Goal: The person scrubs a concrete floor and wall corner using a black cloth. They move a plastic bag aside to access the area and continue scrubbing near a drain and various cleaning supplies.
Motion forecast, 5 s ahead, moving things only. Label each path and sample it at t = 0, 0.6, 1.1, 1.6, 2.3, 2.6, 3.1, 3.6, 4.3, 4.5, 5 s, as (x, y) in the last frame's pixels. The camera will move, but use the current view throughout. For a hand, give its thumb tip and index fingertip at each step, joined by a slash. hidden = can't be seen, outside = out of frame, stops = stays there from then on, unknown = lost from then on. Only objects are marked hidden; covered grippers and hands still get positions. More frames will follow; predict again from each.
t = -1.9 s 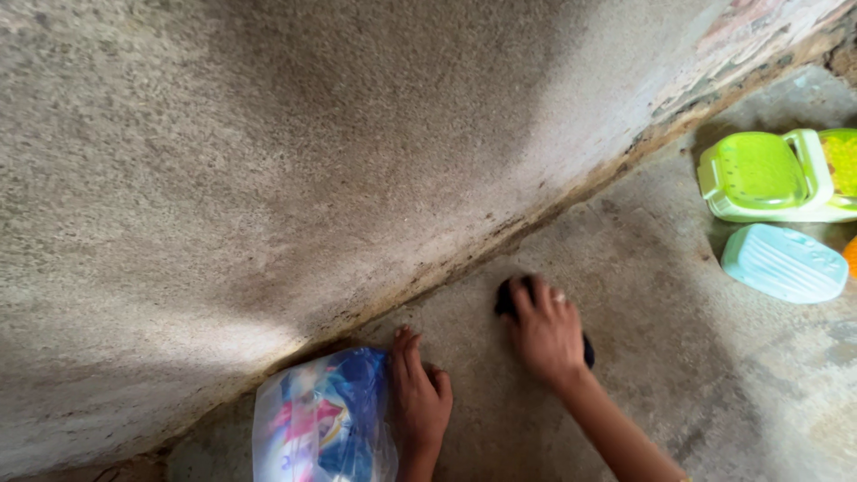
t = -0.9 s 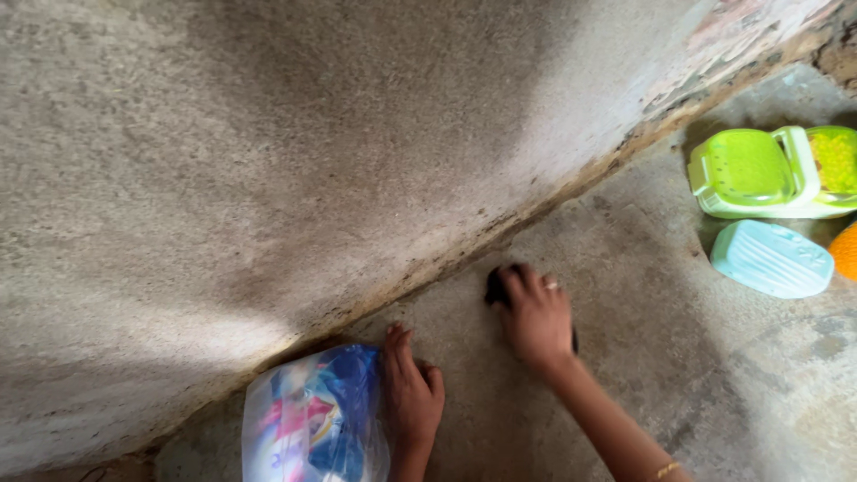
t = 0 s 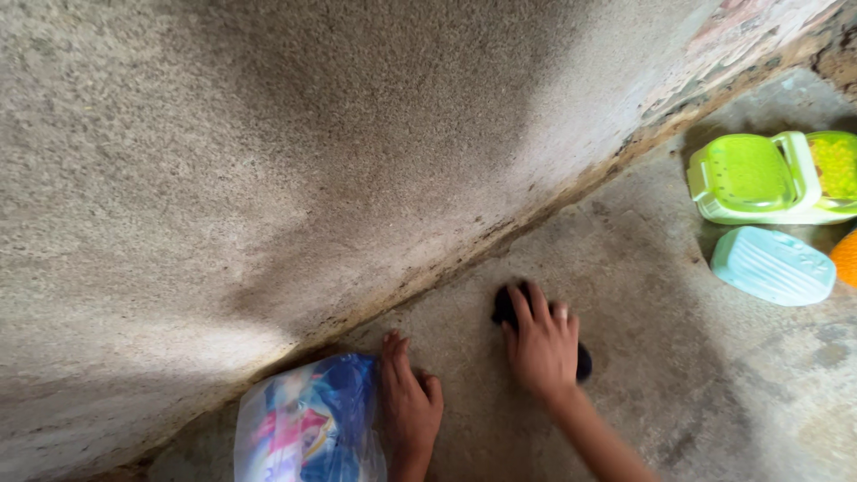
black cloth: (513, 304) (512, 273) (514, 266) (523, 249) (586, 274) (539, 266) (532, 277) (499, 307) (547, 301) (506, 335) (498, 350)
right hand: (511, 320)/(520, 280) (516, 296)/(521, 254) (519, 288)/(522, 245) (530, 274)/(534, 232) (564, 294)/(572, 260) (531, 288)/(534, 256) (528, 297)/(530, 265) (501, 331)/(498, 296) (533, 324)/(537, 290) (498, 357)/(498, 319) (491, 374)/(491, 334)

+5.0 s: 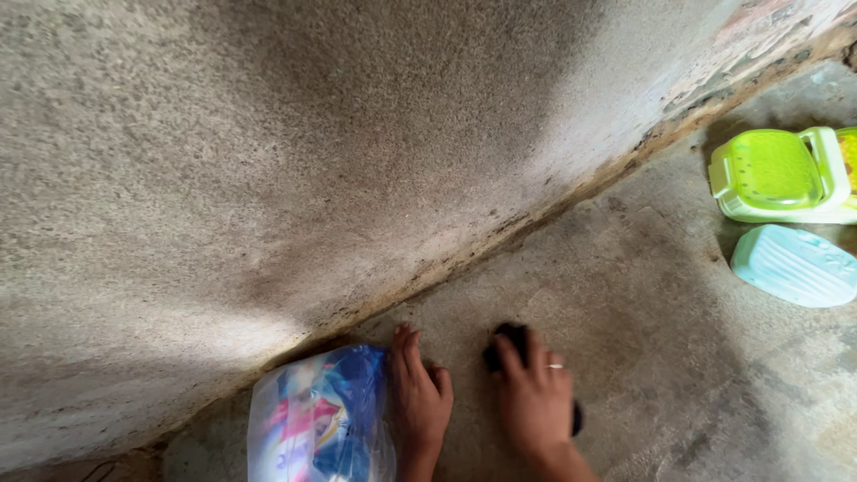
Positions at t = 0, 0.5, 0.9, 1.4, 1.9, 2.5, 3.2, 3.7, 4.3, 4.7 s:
black cloth: (510, 345) (504, 361) (525, 311) (517, 284) (525, 269) (554, 268) (547, 306) (545, 302) (528, 321) (484, 284)
right hand: (502, 369)/(503, 329) (494, 384)/(497, 339) (512, 338)/(517, 301) (514, 313)/(513, 274) (523, 297)/(528, 259) (543, 293)/(552, 256) (530, 326)/(542, 287) (525, 324)/(538, 285) (509, 342)/(519, 305) (480, 313)/(478, 275)

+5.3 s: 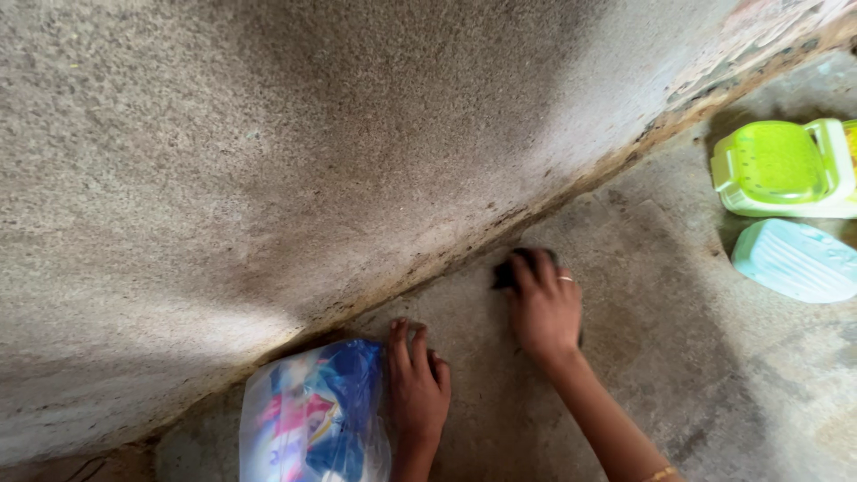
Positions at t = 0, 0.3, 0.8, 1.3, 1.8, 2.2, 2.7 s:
black cloth: (524, 269) (505, 328) (530, 320) (572, 278) (537, 256) (548, 321) (569, 262)
right hand: (512, 295)/(514, 259) (500, 348)/(504, 307) (516, 341)/(524, 300) (555, 299)/(559, 267) (529, 282)/(526, 253) (529, 347)/(532, 313) (557, 282)/(557, 253)

